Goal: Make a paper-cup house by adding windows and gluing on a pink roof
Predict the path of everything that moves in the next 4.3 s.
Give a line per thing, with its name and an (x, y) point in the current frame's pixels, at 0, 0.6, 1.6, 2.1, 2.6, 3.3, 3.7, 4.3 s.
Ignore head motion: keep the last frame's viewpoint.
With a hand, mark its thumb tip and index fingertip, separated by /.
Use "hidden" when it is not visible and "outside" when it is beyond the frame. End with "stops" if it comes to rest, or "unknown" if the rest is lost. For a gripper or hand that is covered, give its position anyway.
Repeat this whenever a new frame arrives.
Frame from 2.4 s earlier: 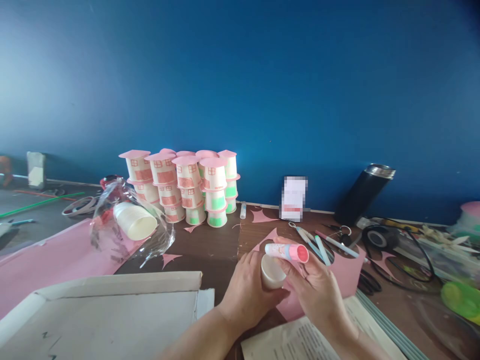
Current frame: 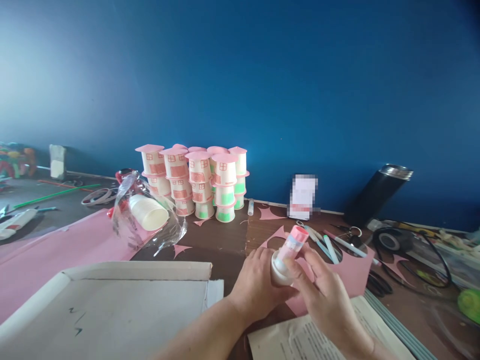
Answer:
pink glue stick: (290, 248) (286, 248) (300, 241) (287, 248) (299, 246) (300, 253) (291, 254) (293, 254)
left hand: (292, 289)/(283, 259) (293, 289)/(284, 259) (296, 293)/(281, 262) (293, 290)/(281, 257) (287, 290)/(290, 254) (296, 299)/(284, 260) (291, 294)/(283, 269) (293, 296)/(284, 269)
right hand: (290, 258)/(284, 241) (286, 257)/(280, 239) (294, 250)/(293, 242) (283, 257)/(281, 245) (296, 250)/(293, 244) (291, 263)/(287, 250) (285, 263)/(284, 257) (288, 263)/(286, 261)

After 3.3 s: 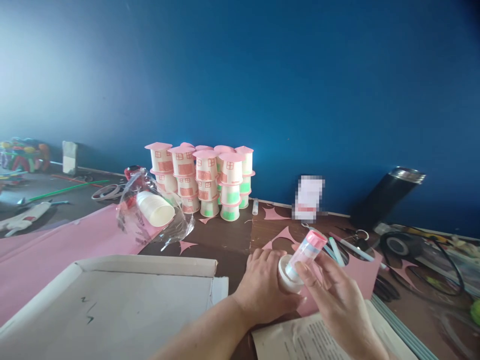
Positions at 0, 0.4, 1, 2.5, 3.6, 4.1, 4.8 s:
white paper cup: (289, 276) (288, 277) (288, 275) (289, 274) (283, 265) (283, 267) (287, 271)
pink glue stick: (306, 254) (297, 254) (299, 254) (331, 245) (330, 284) (317, 261) (332, 256)
left hand: (300, 300)/(289, 261) (296, 295)/(288, 269) (298, 296)/(289, 269) (296, 293)/(288, 265) (284, 279)/(281, 251) (284, 281)/(285, 255) (288, 287)/(289, 259)
right hand: (297, 264)/(293, 250) (291, 263)/(289, 257) (295, 263)/(292, 261) (326, 252)/(315, 239) (310, 283)/(311, 272) (307, 272)/(306, 254) (327, 264)/(319, 248)

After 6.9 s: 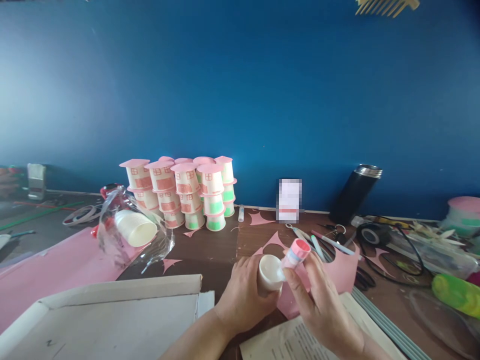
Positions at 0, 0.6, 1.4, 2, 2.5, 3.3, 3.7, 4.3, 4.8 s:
pink glue stick: (293, 258) (307, 252) (303, 267) (319, 261) (309, 261) (305, 260) (305, 260) (308, 267) (317, 264)
left hand: (271, 290)/(269, 258) (273, 290)/(270, 264) (273, 291)/(271, 268) (286, 306)/(270, 266) (274, 297)/(275, 269) (282, 300)/(272, 271) (282, 300)/(272, 269) (281, 298)/(271, 271) (295, 315)/(268, 262)
right hand: (288, 272)/(287, 250) (301, 261)/(294, 248) (288, 275)/(291, 260) (304, 267)/(305, 261) (296, 268)/(298, 262) (290, 267)/(294, 264) (292, 261)/(297, 263) (291, 269)/(298, 265) (306, 266)/(302, 259)

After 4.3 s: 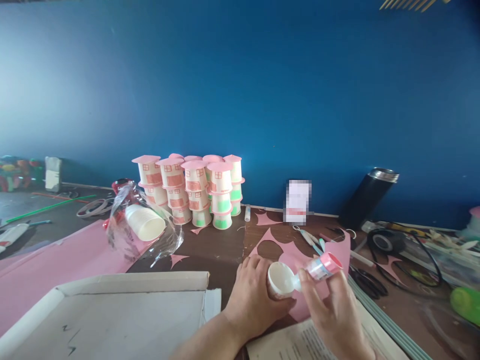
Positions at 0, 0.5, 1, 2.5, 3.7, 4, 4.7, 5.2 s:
pink glue stick: (319, 271) (329, 269) (321, 267) hidden (314, 262) (303, 269) (303, 263) (296, 268)
left hand: (289, 301)/(279, 273) (304, 319)/(276, 264) (289, 304)/(279, 264) (292, 299)/(279, 271) (287, 302)/(277, 261) (298, 312)/(278, 270) (295, 305)/(279, 269) (293, 302)/(278, 269)
right hand: (301, 273)/(307, 269) (317, 270)/(312, 263) (311, 268)/(310, 267) unknown

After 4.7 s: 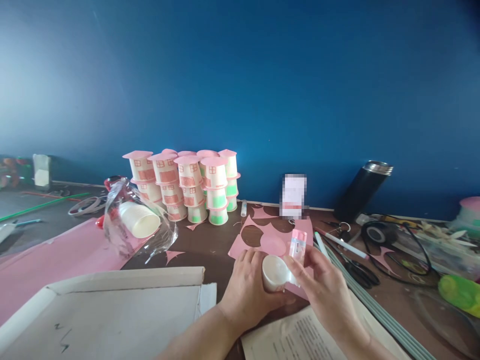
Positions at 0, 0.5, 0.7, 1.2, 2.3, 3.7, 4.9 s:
white paper cup: (275, 274) (272, 274) (274, 274) (269, 266) (267, 267) (261, 256) (252, 251)
pink glue stick: (297, 255) (290, 261) (303, 257) (314, 258) (301, 280) (368, 240) (369, 249)
left hand: (290, 297)/(274, 262) (287, 293)/(273, 262) (290, 297)/(274, 264) (289, 288)/(268, 257) (270, 271)/(265, 259) (268, 261)/(254, 241) (258, 257)/(246, 235)
right hand: (286, 257)/(288, 256) (281, 271)/(286, 255) (289, 265)/(293, 252) (300, 260)/(302, 252) (284, 284)/(283, 275) (360, 234)/(361, 246) (295, 241)/(286, 240)

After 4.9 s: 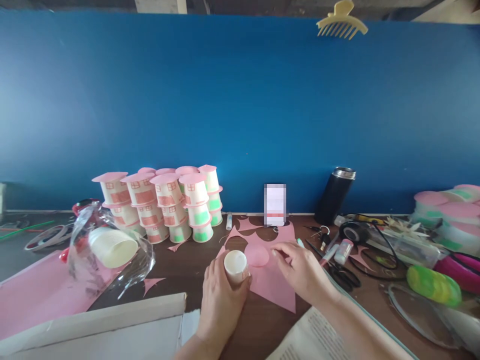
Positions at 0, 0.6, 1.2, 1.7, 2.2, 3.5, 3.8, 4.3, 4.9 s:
white paper cup: (235, 268) (245, 278) (248, 280) (249, 281) (251, 282) (250, 284) (251, 291) stops
round pink paper roof: (257, 256) (257, 256) (261, 259) (260, 260) (260, 259) (266, 252) (265, 250) (258, 264) (244, 262)
left hand: (243, 274)/(229, 252) (249, 283)/(238, 258) (251, 285)/(241, 263) (253, 285)/(244, 263) (255, 289)/(246, 264) (263, 289)/(238, 255) (233, 271)/(230, 251) (238, 282)/(238, 256) (225, 264)/(228, 253)
right hand: (276, 252)/(269, 252) (268, 248)/(269, 248) (266, 251)/(274, 250) (264, 256)/(271, 250) (258, 281)/(252, 240) (272, 253)/(264, 241) (274, 252)/(262, 240) (257, 278)/(246, 253) (267, 244)/(262, 237)

